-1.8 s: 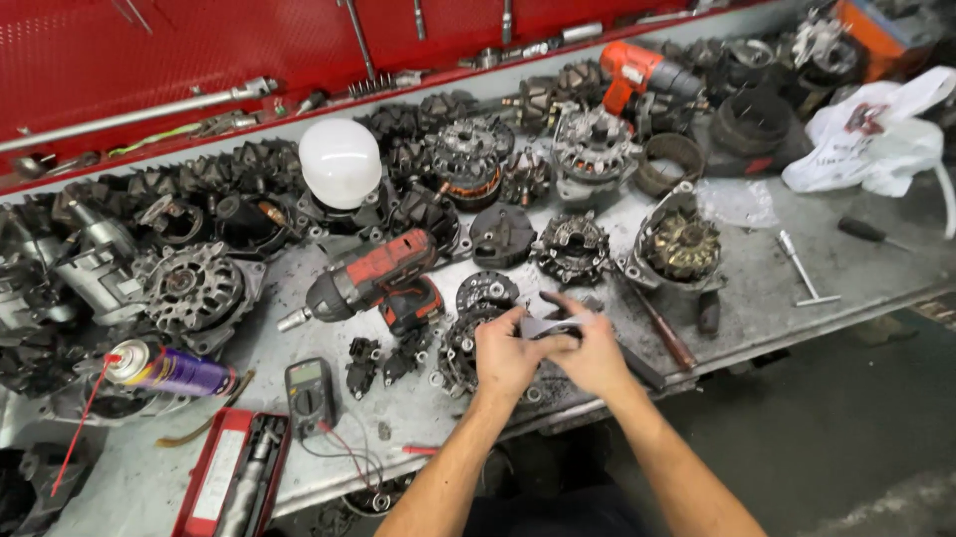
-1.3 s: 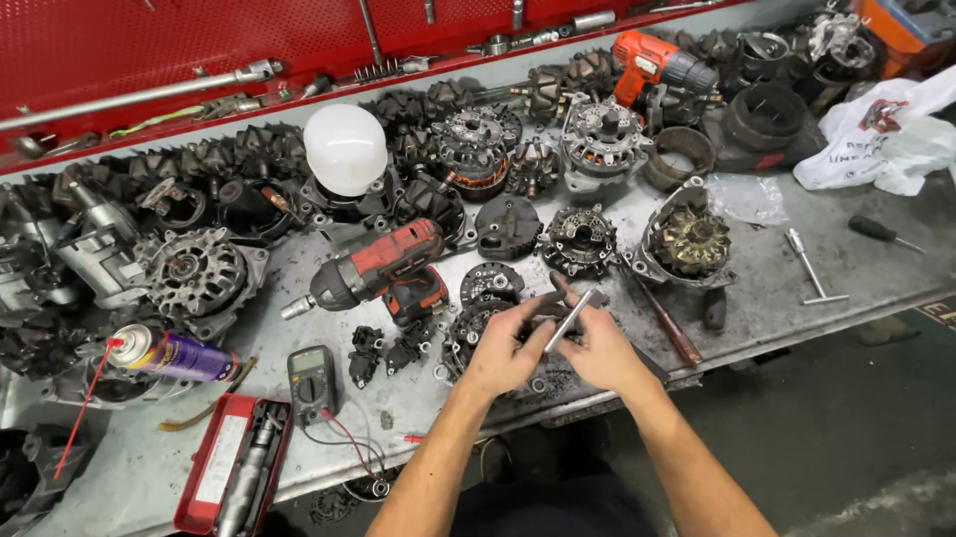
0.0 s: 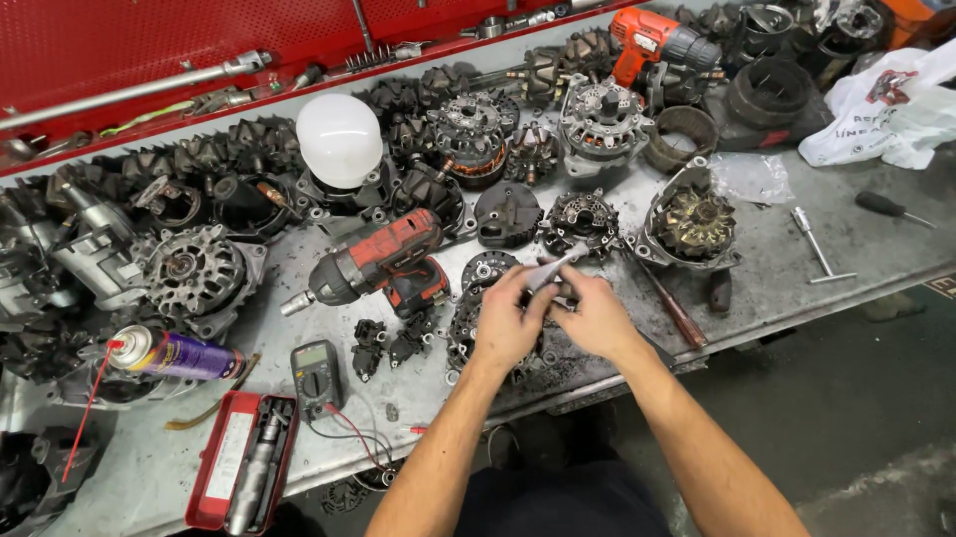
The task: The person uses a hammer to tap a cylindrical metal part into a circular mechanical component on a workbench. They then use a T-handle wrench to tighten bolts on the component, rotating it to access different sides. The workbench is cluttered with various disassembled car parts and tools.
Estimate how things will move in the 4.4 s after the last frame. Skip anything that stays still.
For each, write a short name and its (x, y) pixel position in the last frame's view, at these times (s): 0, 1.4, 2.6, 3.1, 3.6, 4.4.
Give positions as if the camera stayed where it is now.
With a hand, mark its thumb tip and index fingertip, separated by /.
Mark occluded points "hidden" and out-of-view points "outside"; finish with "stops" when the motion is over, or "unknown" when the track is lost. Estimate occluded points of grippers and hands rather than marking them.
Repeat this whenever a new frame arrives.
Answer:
silver T-handle wrench: (550, 272) (704, 329) (568, 296) (537, 256) (531, 252) (552, 318)
alternator with exposed rectifier: (481, 328) (505, 340) (500, 334) (499, 328) (501, 328) (505, 341)
left hand: (556, 289)/(553, 275) (522, 271)/(507, 281) (525, 392)/(491, 292) (532, 388)/(480, 293) (515, 393)/(490, 288) (483, 398)/(505, 298)
right hand: (549, 311)/(539, 279) (685, 333)/(704, 304) (544, 279)/(531, 266) (522, 255)/(545, 262) (517, 243)/(542, 274) (550, 374)/(564, 338)

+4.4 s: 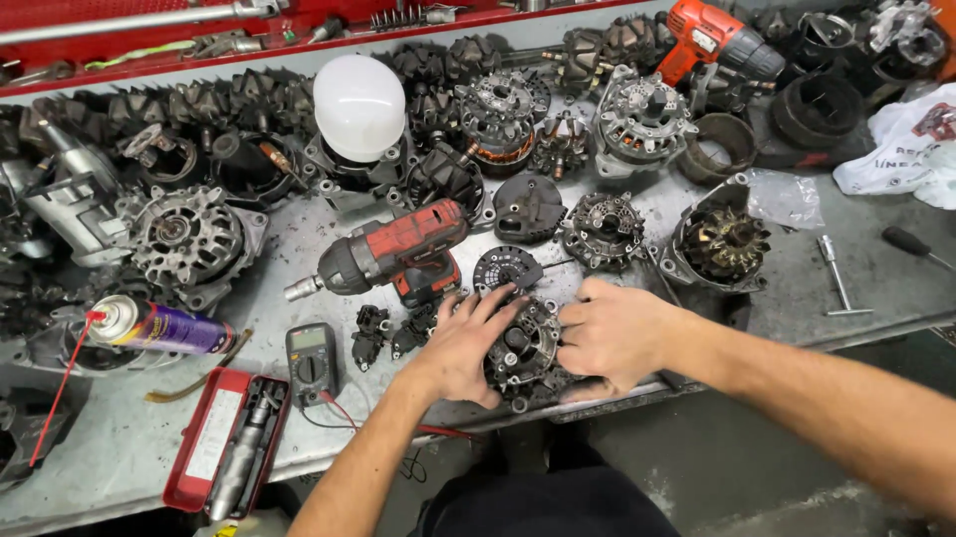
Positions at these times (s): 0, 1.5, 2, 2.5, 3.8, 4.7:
silver T-handle wrench: (575, 331) (577, 312) (595, 300) (587, 303) (580, 304) (575, 293)
alternator with exposed rectifier: (518, 348) (500, 337) (512, 348) stops
left hand: (489, 404)/(521, 301) (583, 330)/(588, 306) (593, 325)/(588, 328) (577, 332)/(576, 329) (571, 329)/(575, 323) (572, 338)/(566, 324)
right hand: (568, 391)/(585, 354) (589, 301)/(590, 270) (592, 306)/(582, 282) (577, 314)/(577, 287) (563, 319)/(579, 286) (561, 313)/(566, 292)

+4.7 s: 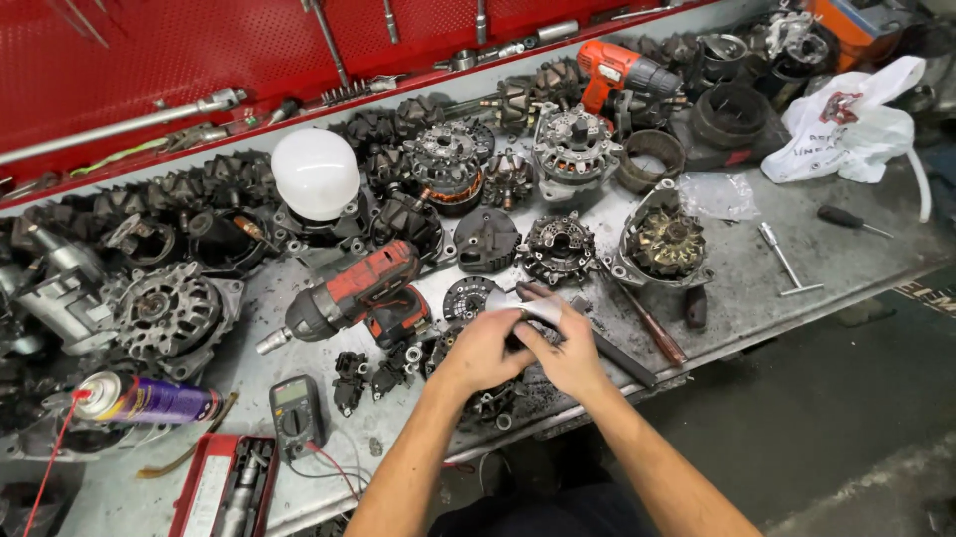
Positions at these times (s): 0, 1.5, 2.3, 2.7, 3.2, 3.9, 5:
silver T-handle wrench: (526, 306) (571, 387) (601, 314) (634, 266) (583, 283) (584, 250) (548, 291)
alternator with exposed rectifier: (475, 373) (472, 366) (506, 319) (521, 312) (524, 310) (524, 307) (516, 314)
left hand: (531, 349)/(524, 337) (451, 346)/(430, 323) (516, 342)/(457, 312) (538, 372)/(523, 280) (543, 359)/(510, 289) (553, 361)/(512, 287) (519, 372)/(521, 287)
right hand: (515, 326)/(517, 307) (557, 378)/(549, 383) (573, 315)/(577, 308) (620, 254)/(607, 254) (566, 267)/(572, 278) (564, 272)/(590, 252) (533, 315)/(557, 319)

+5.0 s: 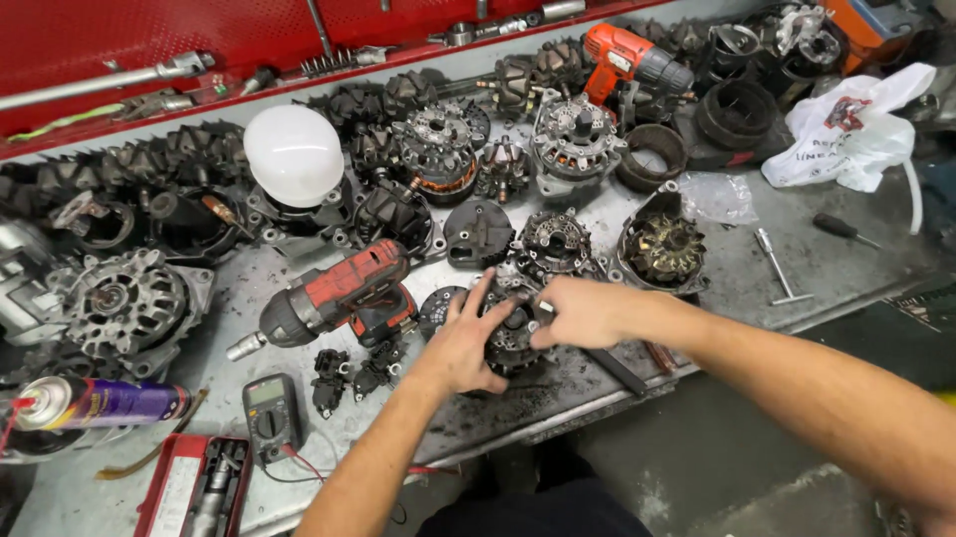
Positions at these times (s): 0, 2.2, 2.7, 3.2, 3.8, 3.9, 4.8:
silver T-handle wrench: (545, 309) (526, 320) (549, 297) (557, 243) (554, 241) (556, 239) (540, 265)
alternator with exposed rectifier: (508, 328) (505, 279) (503, 291) (506, 304) (516, 320) (515, 318) (529, 315)
left hand: (509, 390)/(515, 299) (536, 318)/(543, 301) (551, 306)/(550, 294) (557, 283)/(539, 275) (567, 288)/(550, 263) (568, 289)/(549, 266) (572, 297)/(556, 294)

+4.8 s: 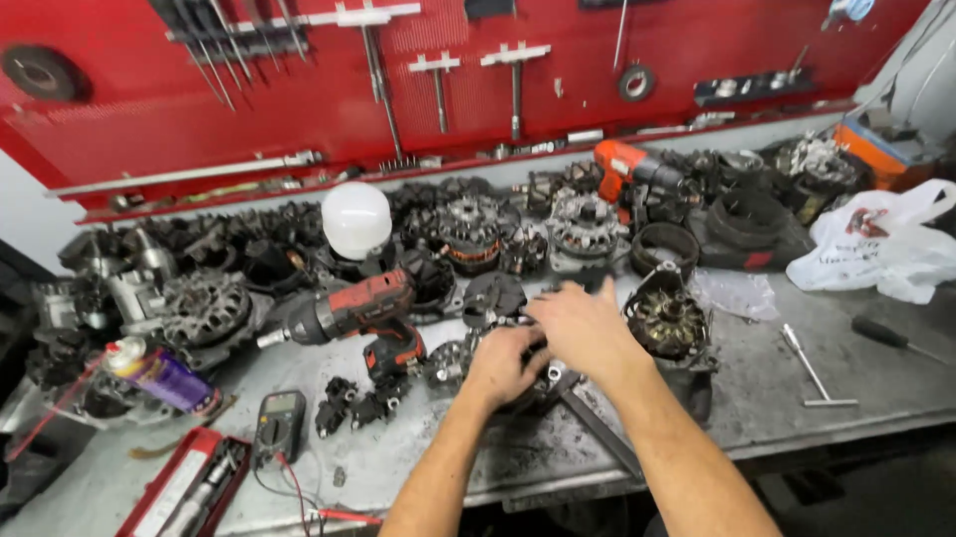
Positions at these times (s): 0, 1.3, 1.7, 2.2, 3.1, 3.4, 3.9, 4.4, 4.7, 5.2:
silver T-handle wrench: (523, 319) (535, 338) (542, 336) (515, 336) (530, 332) (536, 330) (511, 328) (587, 291) (578, 287) (606, 281)
alternator with exposed rectifier: (511, 365) (496, 365) (488, 365) (498, 369) (501, 362) (490, 364) (485, 367) (494, 351) (505, 351) (513, 360)
left hand: (551, 354)/(538, 351) (535, 363)/(522, 359) (543, 367)/(529, 356) (531, 370)/(523, 363) (529, 365)/(520, 345) (533, 358)/(527, 345) (526, 390)/(507, 371) (530, 388)/(511, 372) (519, 376)/(520, 364) (489, 320)/(472, 313)
right hand: (547, 325)/(544, 324) (523, 350)/(511, 336) (528, 357)/(520, 339) (529, 351)/(517, 337) (528, 350)/(517, 329) (522, 353)/(515, 336) (514, 370)/(520, 355) (571, 313)/(567, 317) (575, 309)/(574, 321) (594, 313)/(596, 314)

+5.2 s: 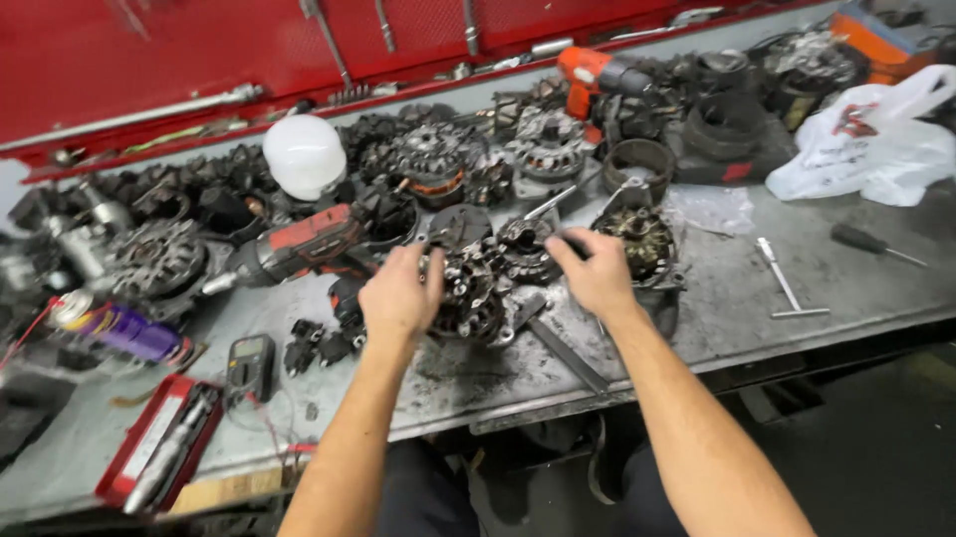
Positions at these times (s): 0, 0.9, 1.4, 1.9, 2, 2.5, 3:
silver T-handle wrench: (559, 206) (537, 236) (481, 262) (482, 244) (479, 240) (471, 250) (473, 257)
alternator with exposed rectifier: (466, 295) (463, 295) (457, 298) (452, 293) (451, 294) (436, 292) (436, 292)
left hand: (440, 257)/(425, 251) (493, 352)/(434, 268) (505, 350)/(439, 268) (518, 334)/(437, 274) (523, 329)/(440, 274) (424, 344)/(373, 301) (407, 346)/(395, 298)
right hand: (548, 241)/(551, 242) (549, 219)/(520, 238) (471, 269)/(464, 257) (480, 265)/(494, 242) (473, 261)/(497, 240) (455, 258)/(501, 240) (452, 264)/(503, 247)

